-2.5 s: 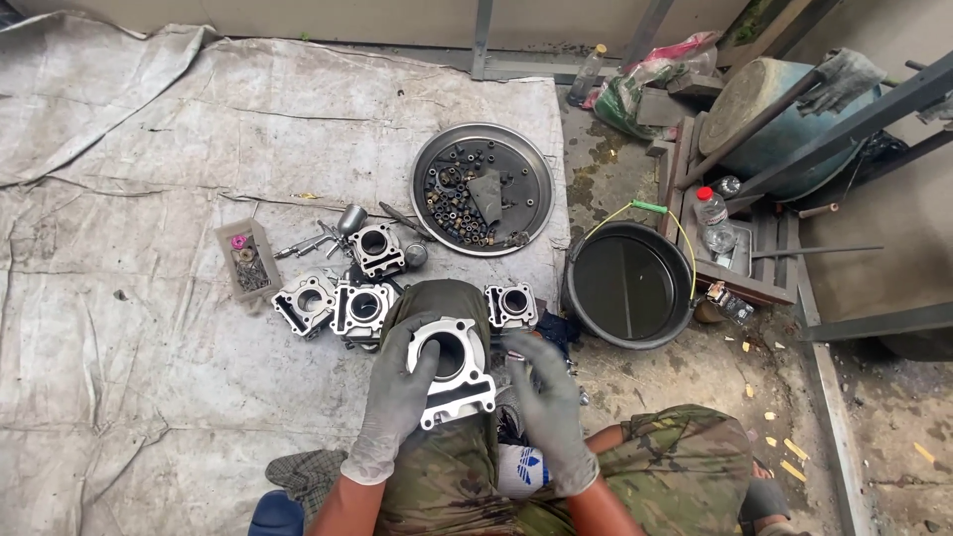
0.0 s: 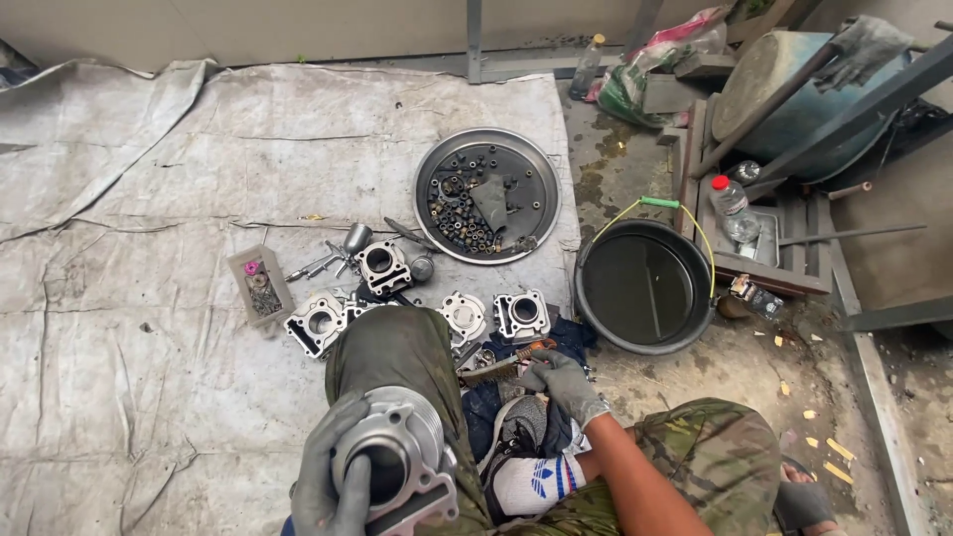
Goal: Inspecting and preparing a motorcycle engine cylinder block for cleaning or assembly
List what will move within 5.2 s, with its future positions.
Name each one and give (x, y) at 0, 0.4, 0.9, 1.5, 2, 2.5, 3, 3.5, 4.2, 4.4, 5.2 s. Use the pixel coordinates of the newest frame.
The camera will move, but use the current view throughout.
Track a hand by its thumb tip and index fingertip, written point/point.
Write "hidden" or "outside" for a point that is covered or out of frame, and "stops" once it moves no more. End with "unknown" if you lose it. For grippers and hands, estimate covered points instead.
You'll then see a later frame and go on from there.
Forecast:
silver engine cylinder block: (387, 465) (393, 441) (416, 437) (417, 440) (414, 438) (415, 439) (415, 437) (416, 433) (420, 432) (417, 428) (420, 444)
small dark piece of sandpaper: hidden hidden (462, 422) (444, 430) (430, 400) hidden hidden hidden hidden hidden hidden
left hand: (361, 455)/(361, 407) (363, 421)/(363, 381) (399, 413)/(398, 373) (400, 415)/(398, 377) (396, 415)/(396, 376) (393, 415)/(395, 374) (396, 414)/(396, 373) (397, 413)/(398, 373) (399, 414)/(402, 375) (403, 408)/(404, 359) (396, 453)/(388, 403)
right hand: (534, 367)/(530, 355) (662, 379)/(652, 362) (475, 402)/(459, 378) (438, 472)/(441, 426) (412, 471)/(420, 390) (424, 499)/(430, 402) (420, 480)/(427, 395) (422, 505)/(437, 410) (429, 472)/(437, 396) (467, 494)/(458, 449) (473, 430)/(471, 395)

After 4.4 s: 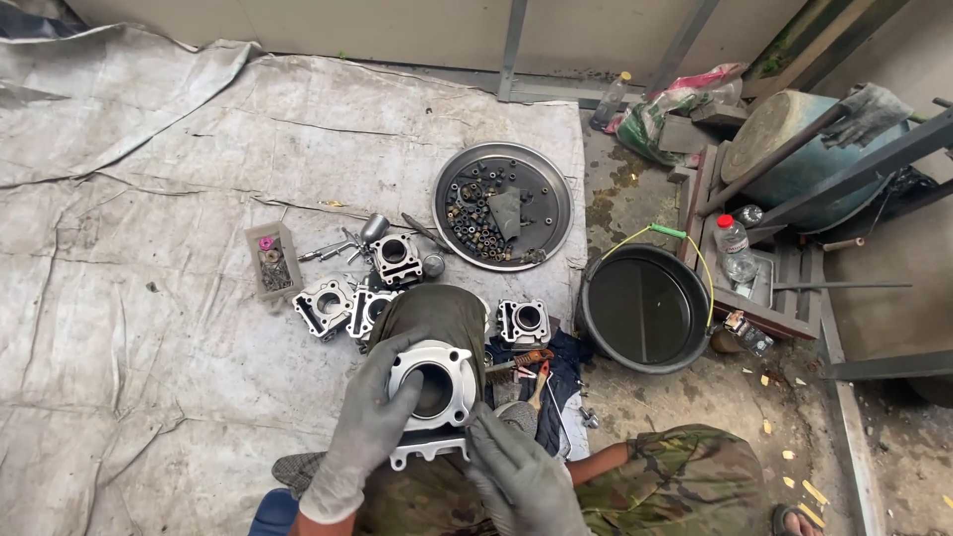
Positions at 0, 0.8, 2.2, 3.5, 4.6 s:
silver engine cylinder block: (430, 399) (433, 413) (430, 392) (426, 384) (425, 375)
small dark piece of sandpaper: hidden hidden hidden (465, 363) (454, 331)
left hand: (420, 378)/(425, 333) (412, 415)/(406, 371) (466, 443)/(430, 345) (453, 428)/(424, 339) (445, 419)/(422, 334)
right hand: (471, 467)/(470, 420) (484, 407)/(485, 374) (454, 451)/(461, 378) (438, 445)/(458, 367) (429, 400)/(451, 333)

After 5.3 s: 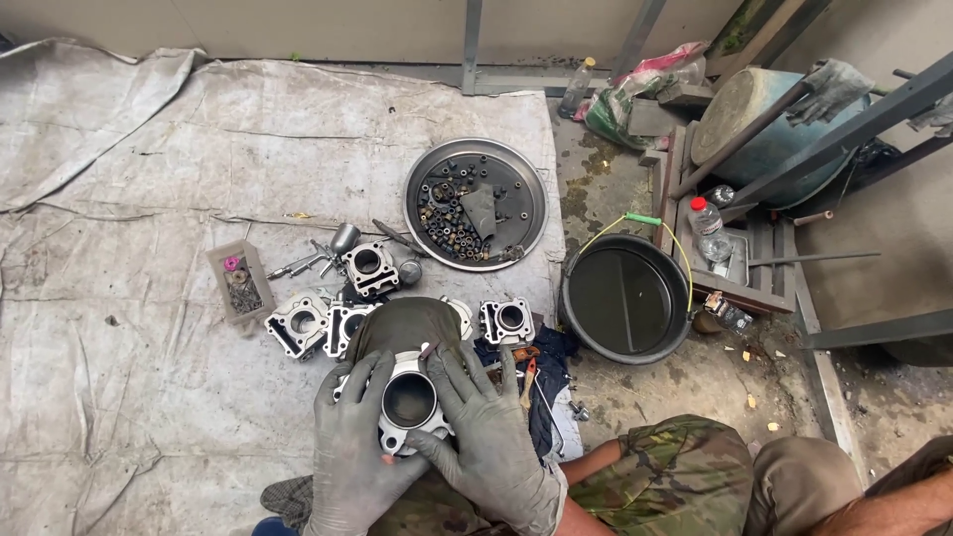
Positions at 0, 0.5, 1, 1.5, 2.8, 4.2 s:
small dark piece of sandpaper: (427, 359) (427, 357) (429, 356) (451, 391) hidden hidden
left hand: (423, 445)/(393, 353) (429, 443)/(393, 352) (429, 441)/(393, 354) (448, 448)/(397, 357) (427, 440)/(394, 352) (411, 455)/(391, 351)
right hand: (406, 435)/(424, 360) (408, 429)/(428, 354) (410, 431)/(427, 357) (432, 465)/(444, 397) (400, 413)/(415, 343) (409, 465)/(441, 378)

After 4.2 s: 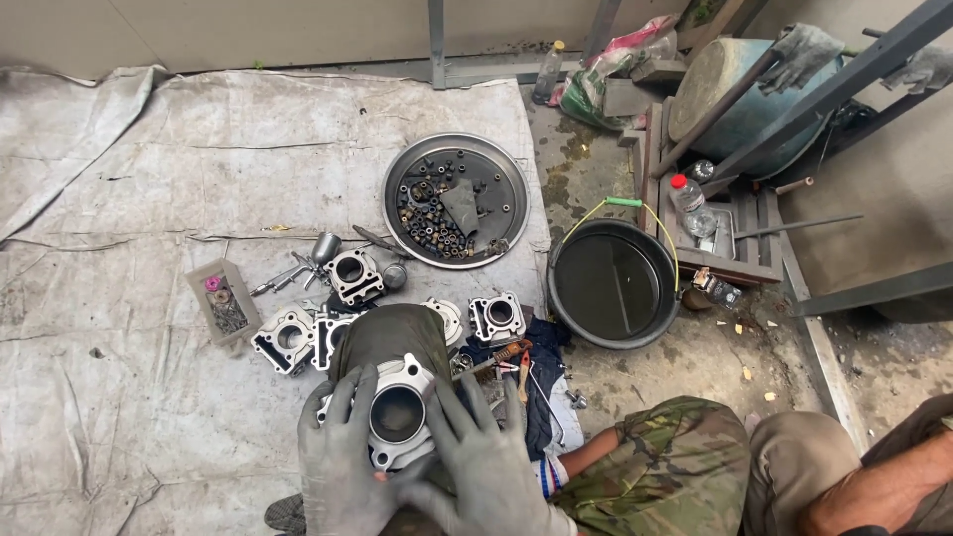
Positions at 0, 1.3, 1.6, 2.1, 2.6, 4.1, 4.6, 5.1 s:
small dark piece of sandpaper: hidden (428, 398) (414, 356) (415, 362) hidden (432, 397) (425, 395) (436, 400)
left hand: (402, 470)/(372, 367) (428, 456)/(375, 369) (424, 451)/(379, 365) (419, 452)/(377, 365) (418, 455)/(375, 367) (441, 456)/(380, 368) stops
right hand: (397, 483)/(424, 391) (413, 487)/(421, 402) (400, 434)/(407, 360) (400, 441)/(413, 365) (404, 459)/(416, 377) (415, 473)/(423, 396) (415, 475)/(415, 394) (420, 489)/(426, 404)

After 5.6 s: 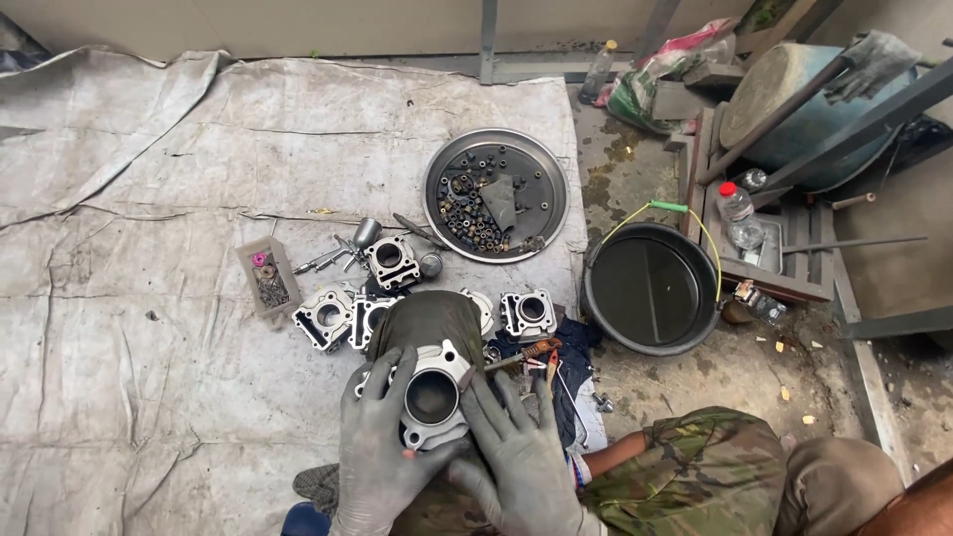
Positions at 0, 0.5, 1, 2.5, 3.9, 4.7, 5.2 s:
small dark piece of sandpaper: (466, 381) (469, 376) (458, 379) (471, 393) (477, 388) (462, 360) (457, 342)
right hand: (445, 459)/(456, 383) (451, 444)/(457, 377) (440, 456)/(450, 379) (451, 470)/(463, 392) (440, 479)/(471, 389) (439, 436)/(460, 360) (444, 414)/(453, 345)

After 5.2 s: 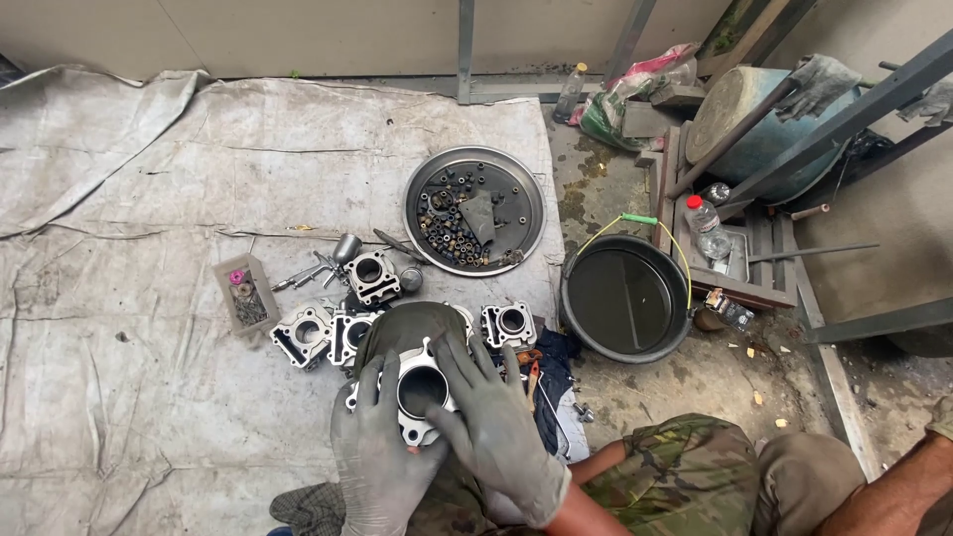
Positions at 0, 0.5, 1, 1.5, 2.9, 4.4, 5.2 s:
small dark piece of sandpaper: (438, 345) (449, 339) (438, 332) (429, 323) hidden hidden (459, 408)
left hand: (441, 424)/(398, 350) (441, 423)/(403, 349) (450, 427)/(407, 348) (469, 431)/(415, 350) (431, 387)/(416, 344) (430, 383)/(415, 346) (423, 382)/(408, 347)
right hand: (425, 416)/(434, 348) (428, 410)/(448, 340) (429, 406)/(435, 341) (438, 377)/(433, 332) (444, 461)/(448, 391) (432, 453)/(445, 371) (446, 503)/(456, 416)

